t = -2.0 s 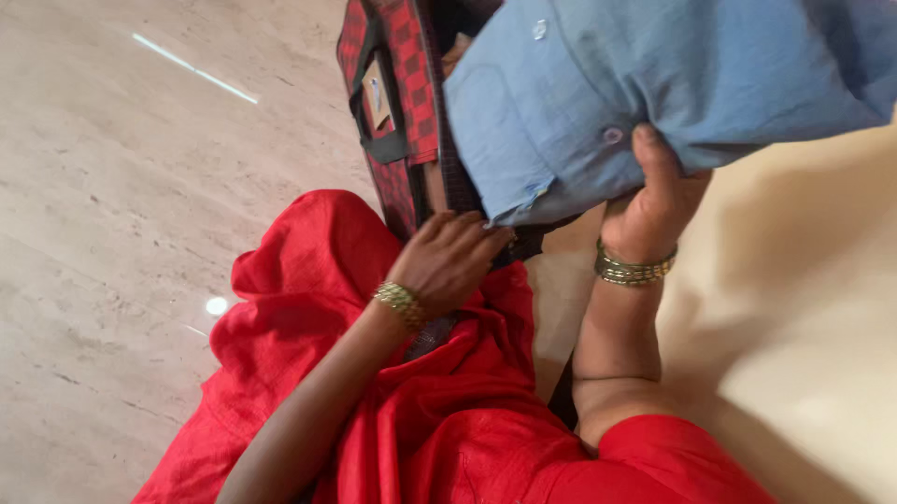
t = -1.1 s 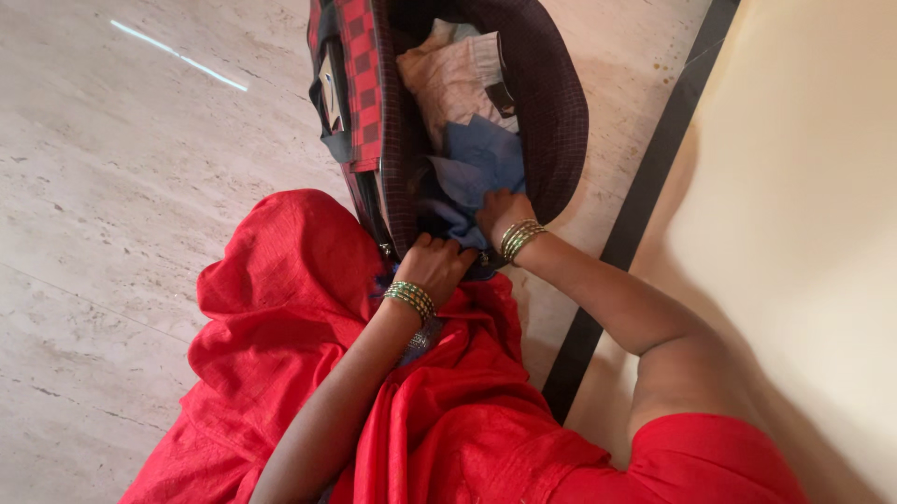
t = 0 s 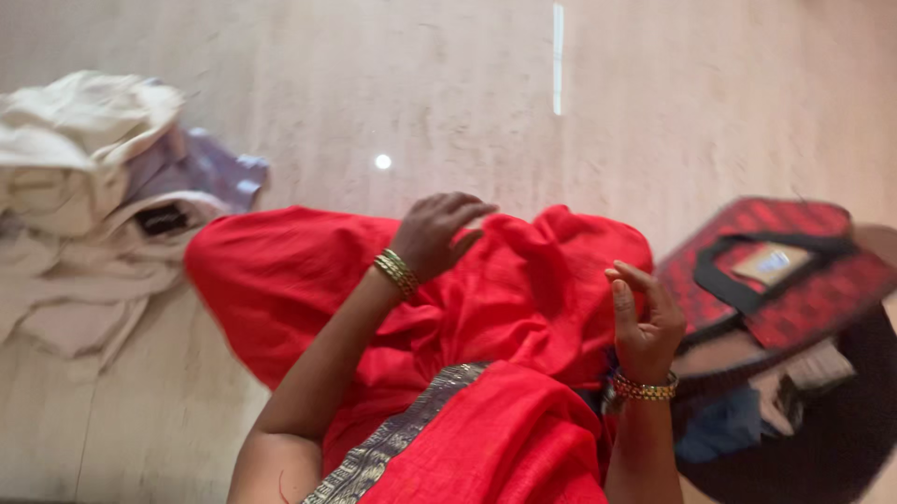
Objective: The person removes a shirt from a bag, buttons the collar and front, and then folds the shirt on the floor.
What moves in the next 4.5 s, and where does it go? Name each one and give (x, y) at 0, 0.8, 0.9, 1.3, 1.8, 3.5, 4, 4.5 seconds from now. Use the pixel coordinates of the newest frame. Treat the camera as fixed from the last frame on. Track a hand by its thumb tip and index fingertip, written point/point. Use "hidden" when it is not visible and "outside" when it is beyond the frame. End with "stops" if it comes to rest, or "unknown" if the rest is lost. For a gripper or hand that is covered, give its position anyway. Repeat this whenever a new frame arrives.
cream long-sleeved button shirt: (87, 133) (89, 171) (69, 172) (221, 191) (518, 240) (512, 131) (489, 44) (482, 54)
left hand: (481, 233)/(490, 208) (151, 206)/(123, 212) (112, 185)/(112, 194) (487, 337)/(488, 321) (450, 212)/(443, 194) (202, 114)/(203, 96) outside (437, 206)/(435, 174)
right hand: (620, 281)/(622, 265) (467, 289)/(461, 274) (475, 295)/(471, 280) (514, 254)/(496, 244) (585, 267)/(558, 261) unknown

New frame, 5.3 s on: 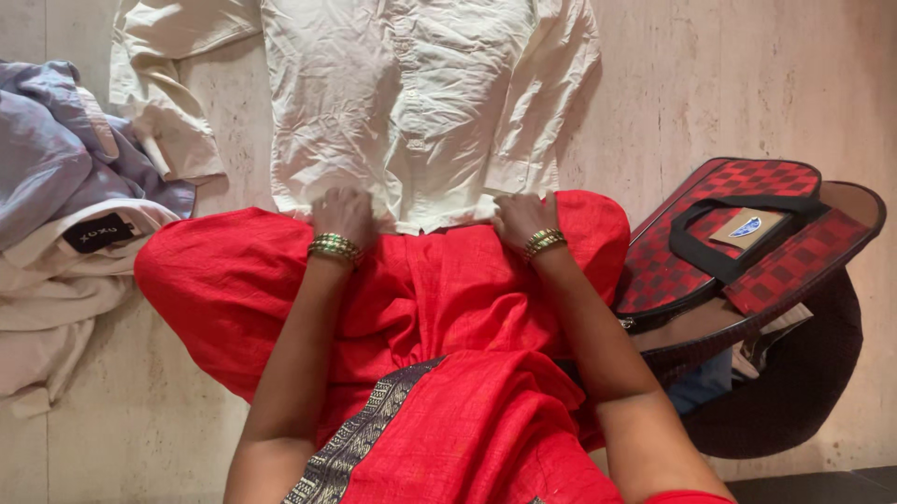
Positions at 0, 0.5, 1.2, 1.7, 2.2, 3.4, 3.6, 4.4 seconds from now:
cream long-sleeved button shirt: (411, 87) (411, 83) (414, 88) (415, 93) (414, 94) (411, 91) (405, 96) (412, 111)
left hand: (379, 221)/(364, 206) (416, 217)/(405, 204) (418, 203)/(412, 201) (418, 199)/(414, 198) (419, 199)/(414, 199) (408, 211)/(406, 203) (409, 198)/(409, 197) (421, 206)/(414, 207)
right hand: (495, 211)/(493, 194) (424, 211)/(423, 202) (429, 202)/(430, 203) (431, 200)/(430, 199) (430, 197)/(429, 198) (438, 195)/(435, 191) (423, 228)/(425, 223) (424, 207)/(426, 200)

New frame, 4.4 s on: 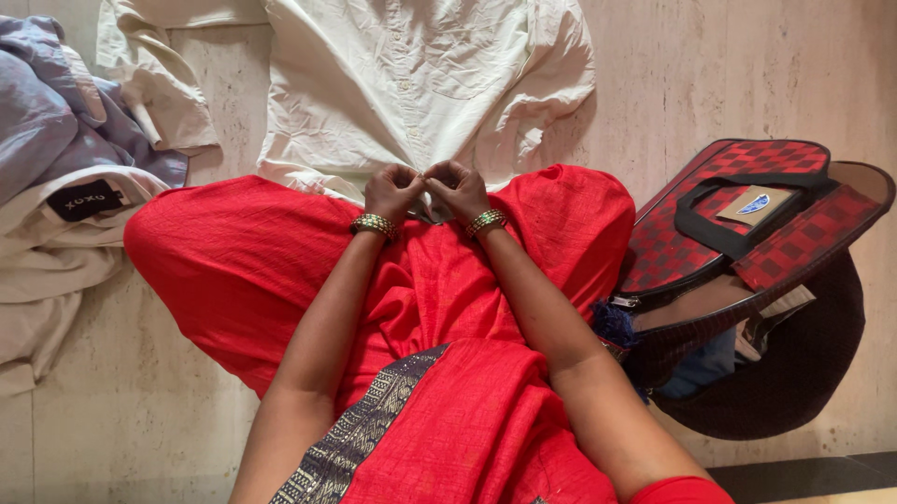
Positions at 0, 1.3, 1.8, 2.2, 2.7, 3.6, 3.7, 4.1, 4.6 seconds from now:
cream long-sleeved button shirt: (416, 77) (419, 82) (426, 89) (428, 93) (425, 92) (418, 99) (418, 101) (423, 110) (424, 116)
left hand: (423, 179)/(415, 181) (419, 167)/(417, 171) (422, 181)/(424, 180) (428, 182)/(418, 184) (424, 177)/(416, 173) (412, 170)/(403, 166) (414, 168)/(407, 167) (419, 176)/(418, 173) (429, 185)/(424, 184)
right hand: (427, 181)/(429, 174) (423, 198)/(432, 197) (436, 177)/(432, 173) (434, 185)/(434, 182) (438, 187)/(427, 178) (419, 193)/(432, 196) (418, 201)/(431, 200) (408, 222)/(417, 211) (435, 179)/(434, 176)

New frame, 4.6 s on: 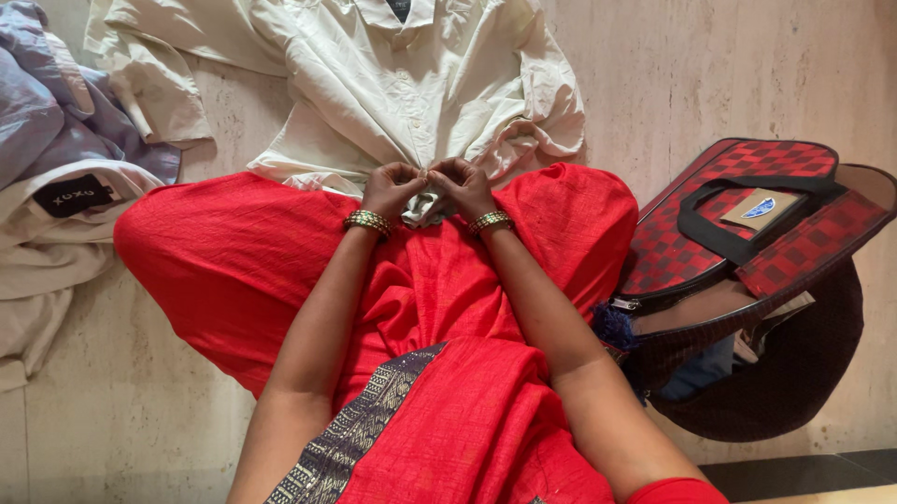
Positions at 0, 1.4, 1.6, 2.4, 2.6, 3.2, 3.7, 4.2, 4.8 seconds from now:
cream long-sleeved button shirt: (421, 108) (416, 108) (417, 107) (419, 111) (419, 111) (419, 117) (422, 126) stops
left hand: (425, 179)/(420, 178) (414, 171)/(407, 167) (417, 171)/(414, 167) (425, 173)/(417, 173) (422, 168)/(416, 169) (415, 157)/(413, 163) (430, 174)/(423, 170) (425, 171)/(418, 170) (420, 165)/(412, 161)
right hand: (432, 173)/(431, 170) (429, 183)/(420, 169) (428, 179)/(426, 170) (433, 182)/(431, 177) (435, 182)/(428, 174) (428, 179)/(435, 194) (437, 166)/(436, 160) (434, 172)/(436, 168) (433, 180)/(423, 164)

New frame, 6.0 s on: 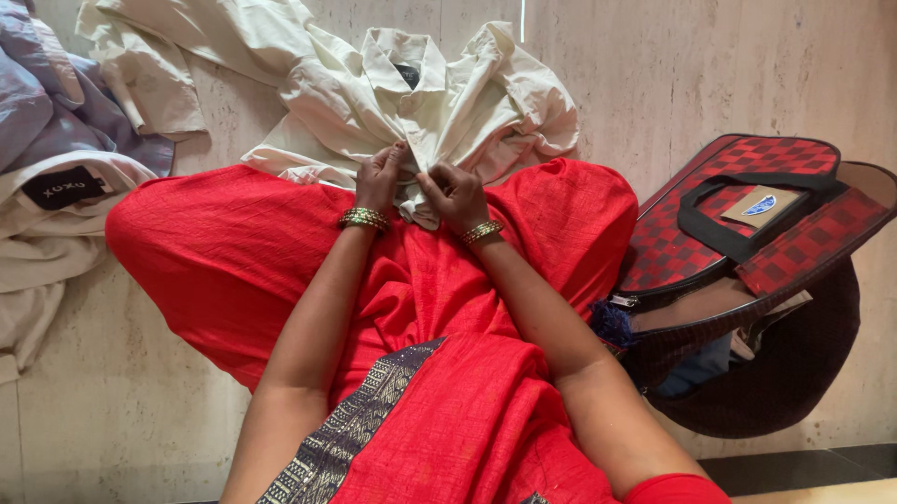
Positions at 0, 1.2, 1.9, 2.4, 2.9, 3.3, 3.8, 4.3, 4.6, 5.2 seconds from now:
cream long-sleeved button shirt: (418, 130) (420, 138) (423, 139) (422, 138) (423, 148) (412, 143) (411, 142) (452, 148) (448, 147) (485, 274)
left hand: (404, 144)/(410, 149) (427, 168)/(419, 168) (420, 168)/(414, 161) (409, 158)/(404, 152) (401, 123)/(397, 119) (363, 120)/(366, 79) (366, 126)/(359, 81) (396, 140)/(382, 134) (267, 81)/(267, 77) (183, 348)/(229, 316)
right hand: (423, 178)/(432, 182) (435, 168)/(434, 165) (434, 177)/(428, 169) (426, 182)/(418, 165) (451, 157)/(459, 117) (452, 144)/(454, 114) (442, 105)/(423, 69) (628, 111)/(639, 111) (698, 154)/(696, 162) outside

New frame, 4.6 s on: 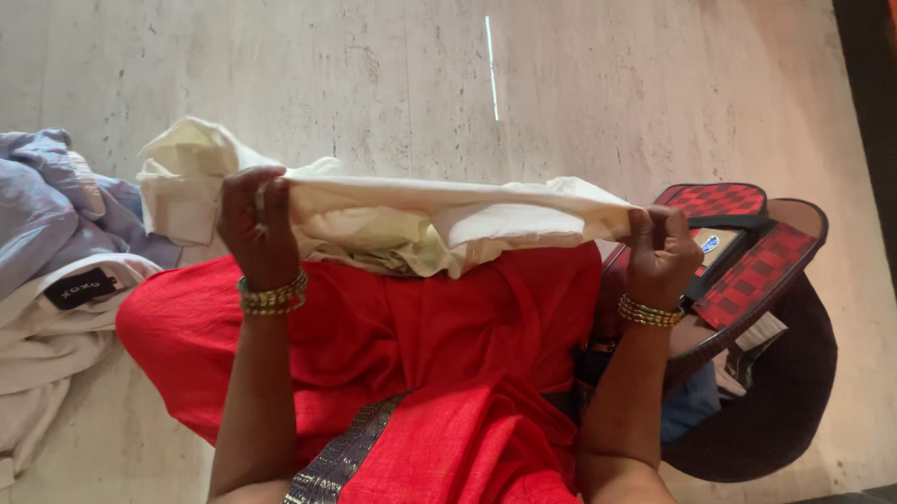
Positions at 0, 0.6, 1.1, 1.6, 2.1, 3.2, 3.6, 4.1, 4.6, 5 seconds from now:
cream long-sleeved button shirt: (428, 221) (460, 326) (383, 96) (389, 118) (384, 127) (389, 132) (385, 130) (387, 132) stops
left hand: (277, 184)/(277, 181) (204, 415)/(244, 383) (325, 101)/(299, 69) (398, 232)/(391, 218) (407, 265)/(391, 263) (408, 244)/(400, 243) (408, 241)/(404, 229) (414, 228)/(412, 219) stops
right hand: (641, 209)/(642, 215) (826, 116)/(878, 95) (469, 110)/(483, 64) (469, 203)/(471, 184) (425, 256)/(448, 258) (421, 222)/(428, 218) (421, 224)/(426, 220) (420, 226)/(422, 223) (417, 227)/(419, 224) (411, 230)/(415, 220)

